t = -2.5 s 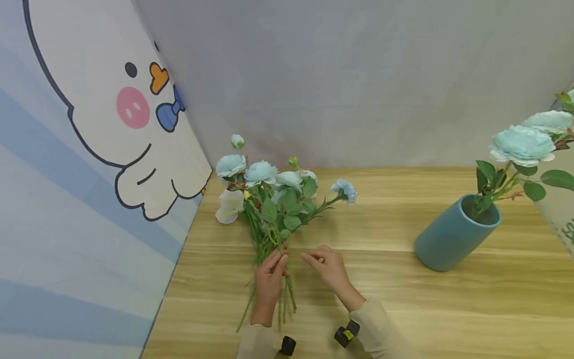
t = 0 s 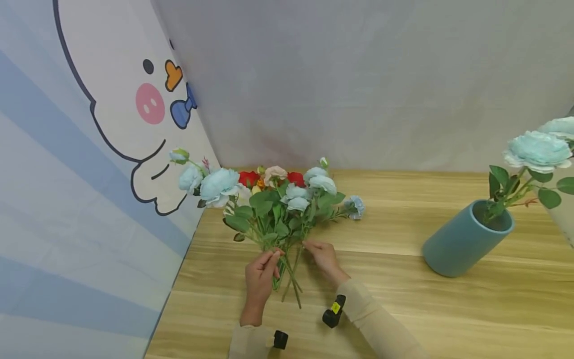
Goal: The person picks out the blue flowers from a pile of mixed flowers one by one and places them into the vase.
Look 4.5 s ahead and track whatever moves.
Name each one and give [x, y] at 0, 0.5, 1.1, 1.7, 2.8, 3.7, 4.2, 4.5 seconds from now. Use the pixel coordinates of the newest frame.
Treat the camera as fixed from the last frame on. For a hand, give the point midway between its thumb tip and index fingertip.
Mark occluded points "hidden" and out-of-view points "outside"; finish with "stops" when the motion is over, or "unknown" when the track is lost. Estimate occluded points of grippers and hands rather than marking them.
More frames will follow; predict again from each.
large light-blue peony stem: [240, 214] [251, 209] [258, 209] [266, 210] [283, 212] [280, 206] [293, 206] [299, 208]
left hand: [279, 254] [283, 257] [288, 257] [295, 259] [297, 263] [296, 262] [308, 261] [314, 262]
right hand: [299, 238] [304, 240] [331, 239] [349, 238] [369, 244] [385, 255] stops

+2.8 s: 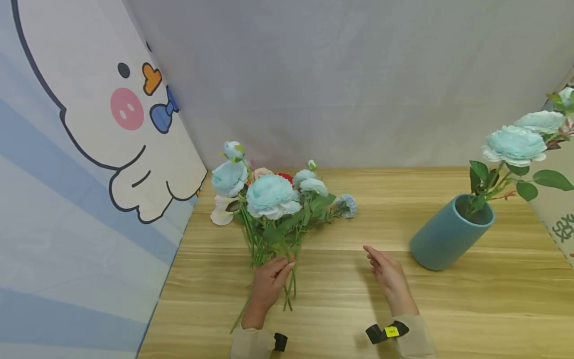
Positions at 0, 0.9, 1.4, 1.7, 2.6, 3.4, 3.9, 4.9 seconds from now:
large light-blue peony stem: [271, 214] [268, 208] [281, 208] [287, 210] [307, 188] [309, 168] [328, 159] [340, 149]
left hand: [287, 266] [287, 265] [299, 263] [304, 263] [319, 242] [327, 226] [336, 226] [340, 223]
right hand: [359, 242] [374, 253] [376, 255] [376, 256] [377, 251] [382, 238] [367, 236] [338, 229]

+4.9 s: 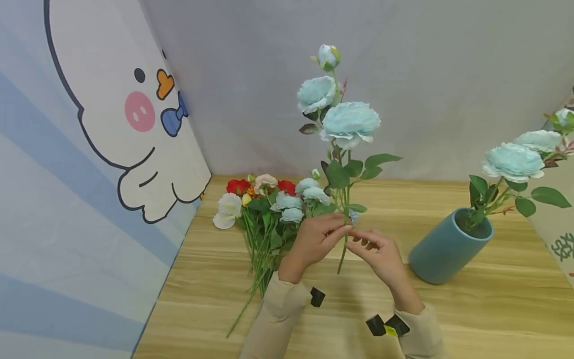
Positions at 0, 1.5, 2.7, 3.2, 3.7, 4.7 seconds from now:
large light-blue peony stem: [344, 158] [355, 164] [385, 153] [399, 148] [406, 143] [432, 137]
left hand: [342, 229] [344, 231] [321, 234] [322, 236] [325, 237] [328, 237]
right hand: [340, 236] [338, 235] [352, 229] [361, 226] [365, 225] [378, 221]

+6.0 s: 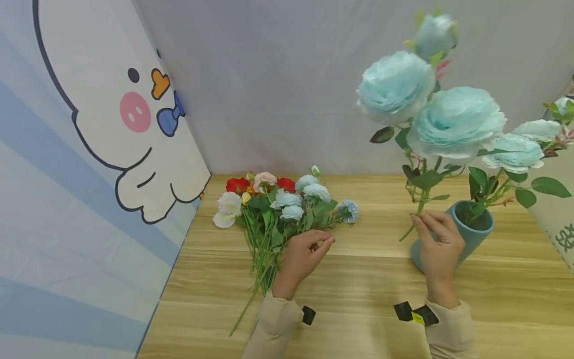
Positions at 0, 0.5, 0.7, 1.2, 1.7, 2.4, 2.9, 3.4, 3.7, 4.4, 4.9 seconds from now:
large light-blue peony stem: [438, 145] [387, 152] [390, 150] [451, 130] [521, 118] [547, 173] [552, 157] [536, 135] [511, 124] [494, 130] [476, 166]
left hand: [328, 237] [327, 237] [327, 237] [327, 238] [325, 239] [323, 241] [322, 241] [321, 241] [320, 242] stops
right hand: [403, 213] [402, 213] [403, 212] [424, 203] [450, 196] [460, 198] [488, 200] [479, 191] [470, 200] [465, 210] [476, 214]

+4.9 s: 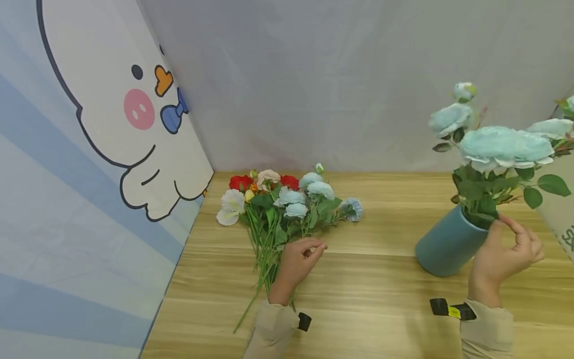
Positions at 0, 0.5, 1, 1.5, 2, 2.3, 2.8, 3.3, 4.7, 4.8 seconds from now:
large light-blue peony stem: [484, 165] [483, 181] stops
left hand: [321, 242] [320, 243] [319, 243] [315, 243] [309, 243] [304, 244] [286, 240] [255, 238] [286, 251] [287, 251]
right hand: [483, 213] [467, 209] [472, 204] [481, 208] [467, 216] [450, 225] [431, 232] [422, 235] [421, 240] [421, 240]

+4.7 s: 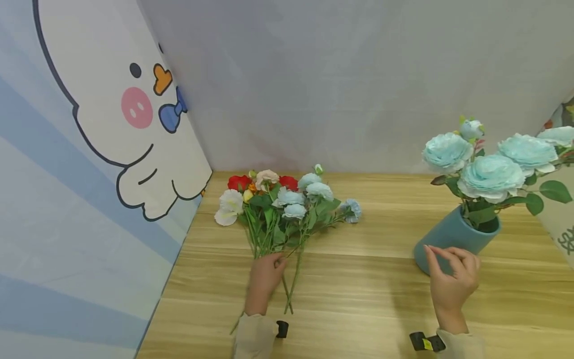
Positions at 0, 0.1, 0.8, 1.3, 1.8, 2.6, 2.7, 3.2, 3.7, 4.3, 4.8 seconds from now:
small light-blue rose stem: [312, 210] [312, 210] [315, 213] [313, 212] [308, 209] [303, 206] [302, 206] [316, 198] [331, 193] [324, 196] [321, 215]
blue carnation stem: [339, 215] [340, 215] [342, 219] [343, 218] [339, 218] [334, 204] [336, 212] [331, 205] [318, 207] [322, 219] [322, 219]
left hand: [284, 252] [285, 251] [289, 254] [290, 253] [285, 248] [273, 241] [271, 241] [256, 239] [254, 240] [245, 242] [238, 236]
right hand: [419, 242] [419, 242] [420, 243] [333, 257] [289, 259] [300, 259] [300, 259] [315, 250] [327, 241] [330, 244] [346, 261]

